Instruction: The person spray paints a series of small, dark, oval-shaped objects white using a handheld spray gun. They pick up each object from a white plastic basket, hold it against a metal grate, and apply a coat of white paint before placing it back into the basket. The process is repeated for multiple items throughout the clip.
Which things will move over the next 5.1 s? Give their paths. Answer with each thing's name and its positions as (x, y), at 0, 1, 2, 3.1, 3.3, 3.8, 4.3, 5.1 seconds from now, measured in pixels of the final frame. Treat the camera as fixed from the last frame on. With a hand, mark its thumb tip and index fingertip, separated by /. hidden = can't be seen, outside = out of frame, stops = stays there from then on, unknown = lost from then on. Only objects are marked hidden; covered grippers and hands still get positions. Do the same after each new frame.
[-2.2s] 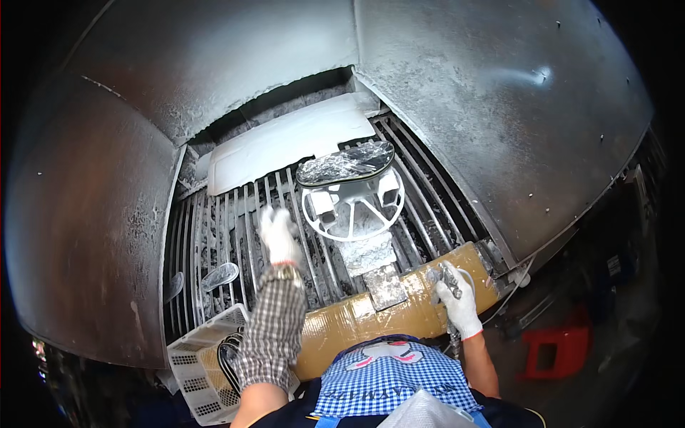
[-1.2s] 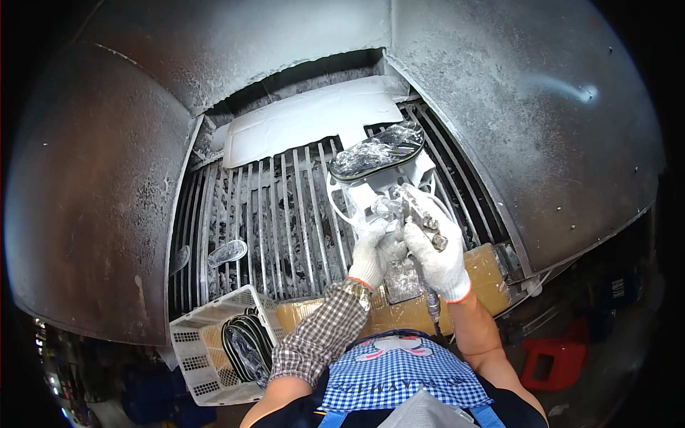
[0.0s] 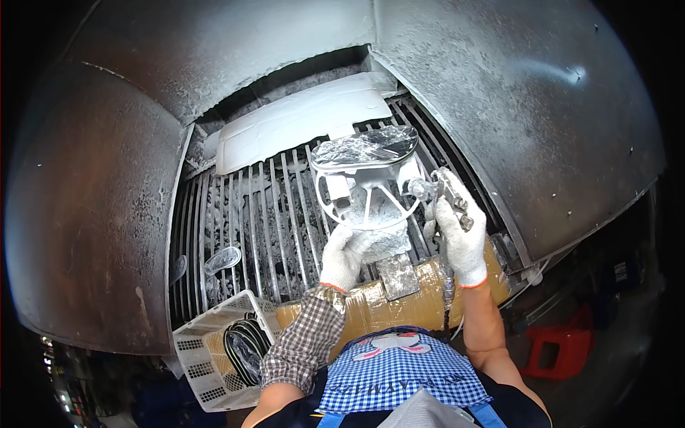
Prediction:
metal spray gun: (444, 196) (466, 208) (464, 218) (438, 193) (437, 196) (452, 188) (465, 185) (449, 198)
left hand: (345, 228)/(353, 218) (311, 219)/(315, 214) (337, 228)/(348, 218) (292, 209)/(302, 205) (289, 208)/(299, 204) (285, 200)/(294, 195) (282, 193)/(289, 189) (331, 223)/(348, 221)
right hand: (438, 203)/(441, 177) (461, 213)/(462, 186) (464, 225)/(462, 195) (432, 200)/(432, 173) (428, 204)/(432, 174) (444, 194)/(447, 166) (455, 184)/(460, 160) (442, 206)/(445, 179)

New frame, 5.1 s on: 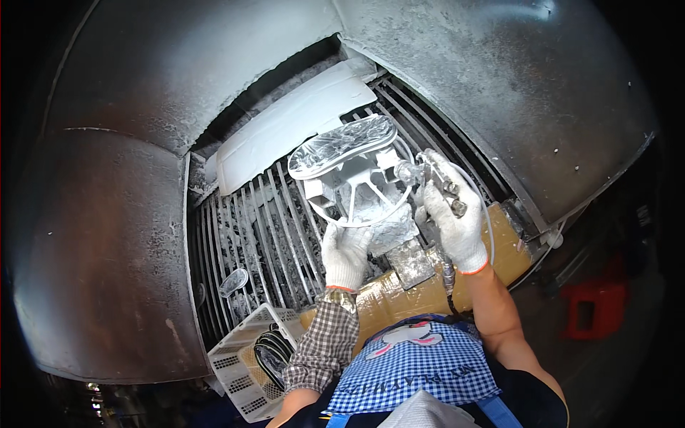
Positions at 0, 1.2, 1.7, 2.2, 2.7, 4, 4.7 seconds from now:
metal spray gun: (433, 181) (467, 197) (441, 206) (422, 193) (441, 172) (477, 249) (480, 278)
left hand: (328, 225)/(346, 220) (345, 227)/(362, 221) (323, 230)/(344, 218) (296, 225)/(315, 215) (279, 213)/(296, 204) (342, 225)/(357, 220) (335, 214)/(350, 212)
right hand: (425, 192)/(426, 160) (463, 206)/(462, 174) (437, 218)/(432, 185) (413, 206)/(412, 173) (435, 177)/(435, 150) (466, 259)/(477, 230) (469, 292)/(483, 263)

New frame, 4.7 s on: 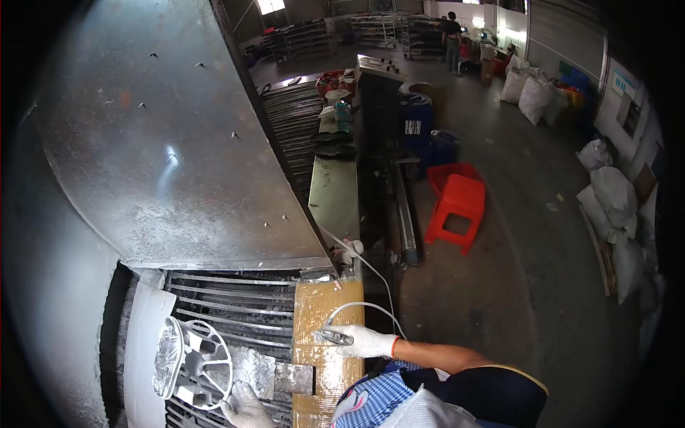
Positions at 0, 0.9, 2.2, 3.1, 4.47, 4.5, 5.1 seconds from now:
metal spray gun: (333, 337) (328, 344) (313, 356) (307, 361) (313, 368) (313, 368) (315, 362)
film-masked dark shoe sole: (167, 356) (167, 356) outside outside stops
film-masked dark shoe sole: outside outside outside outside outside outside (159, 361)
left hand: (218, 401)/(226, 391) (213, 397)/(217, 381) outside outside outside outside (149, 389)/(141, 385)
right hand: (338, 351)/(323, 328) (334, 355)/(316, 342) (323, 365)/(315, 361) (317, 369)/(312, 366) (321, 378)/(309, 372) (321, 378)/(309, 372) (323, 374)/(310, 361)

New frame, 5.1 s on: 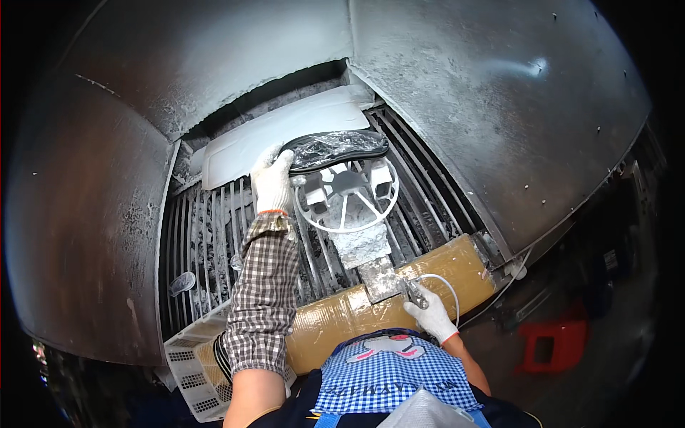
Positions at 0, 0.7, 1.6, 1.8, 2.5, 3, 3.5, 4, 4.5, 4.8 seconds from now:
metal spray gun: (413, 292) (414, 292) (417, 291) (415, 291) (415, 252) (370, 211) (386, 199) (392, 200) (412, 187) (407, 194)
left hand: (288, 152)/(283, 143) (293, 160)/(287, 155) (358, 164)/(347, 157) (348, 168)/(347, 155) (317, 240)/(306, 230) (344, 237)/(348, 220) (350, 236)/(353, 225) stops
right hand: (406, 306)/(410, 287) (408, 303)/(408, 286) (409, 302)/(410, 281) (407, 302)/(410, 280) (410, 260)/(409, 230) (365, 227)/(360, 192) (381, 206)/(381, 180) (388, 207)/(389, 180) (404, 195)/(408, 169) (400, 201)/(404, 176)

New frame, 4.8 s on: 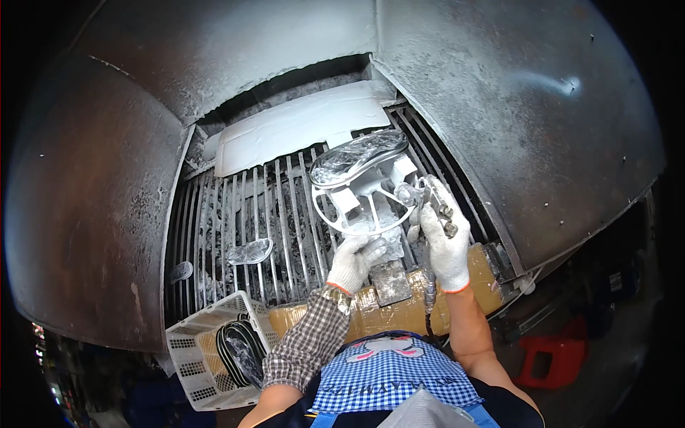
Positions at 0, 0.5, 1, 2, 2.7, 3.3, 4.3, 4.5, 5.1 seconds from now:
metal spray gun: (430, 202) (455, 192) (459, 200) (469, 224) (455, 227) (439, 206) (441, 199) (446, 196) (466, 197)
left hand: (363, 237)/(367, 226) (351, 240)/(357, 227) (336, 236)/(343, 227) (342, 235)/(353, 227) (305, 222)/(313, 216) (290, 206)/(301, 202) (329, 230)/(350, 224) (322, 230)/(345, 225) (300, 225)/(322, 222)
right hand: (423, 209)/(429, 183) (449, 196)/(453, 172) (452, 205)/(456, 179) (466, 230)/(467, 204) (449, 233)/(447, 206) (433, 211)/(433, 186) (435, 206)/(437, 181) (440, 203)/(442, 179) (462, 198)/(463, 177)

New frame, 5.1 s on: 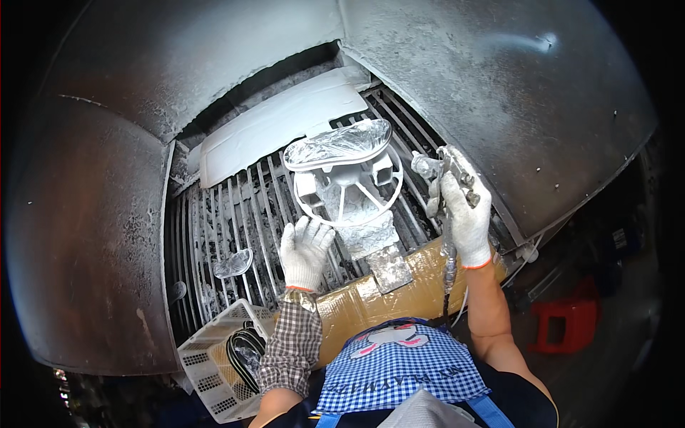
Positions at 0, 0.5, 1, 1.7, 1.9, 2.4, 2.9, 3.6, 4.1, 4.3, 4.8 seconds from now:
metal spray gun: (449, 173) (446, 192) (457, 194) (439, 210) (427, 203) (429, 165) (451, 205) (458, 222) (440, 193) (426, 194) (444, 192)
left hand: (286, 226)/(308, 218) (273, 218)/(292, 210) (318, 225)/(338, 214) (284, 221)/(302, 215) (278, 213)/(295, 208) (273, 201)/(288, 198) (305, 216)/(323, 214) (359, 210)/(366, 207) (360, 214)/(369, 213) (361, 216)/(372, 214) (369, 218)/(379, 214)
right hand: (444, 175)/(444, 152) (441, 201)/(441, 173) (451, 204)/(450, 175) (432, 216)/(426, 187) (420, 211)/(415, 182) (422, 168)/(423, 143) (452, 212)/(443, 181) (457, 231)/(460, 200) (433, 201)/(435, 169) (420, 204)/(420, 171) (438, 198)/(441, 167)

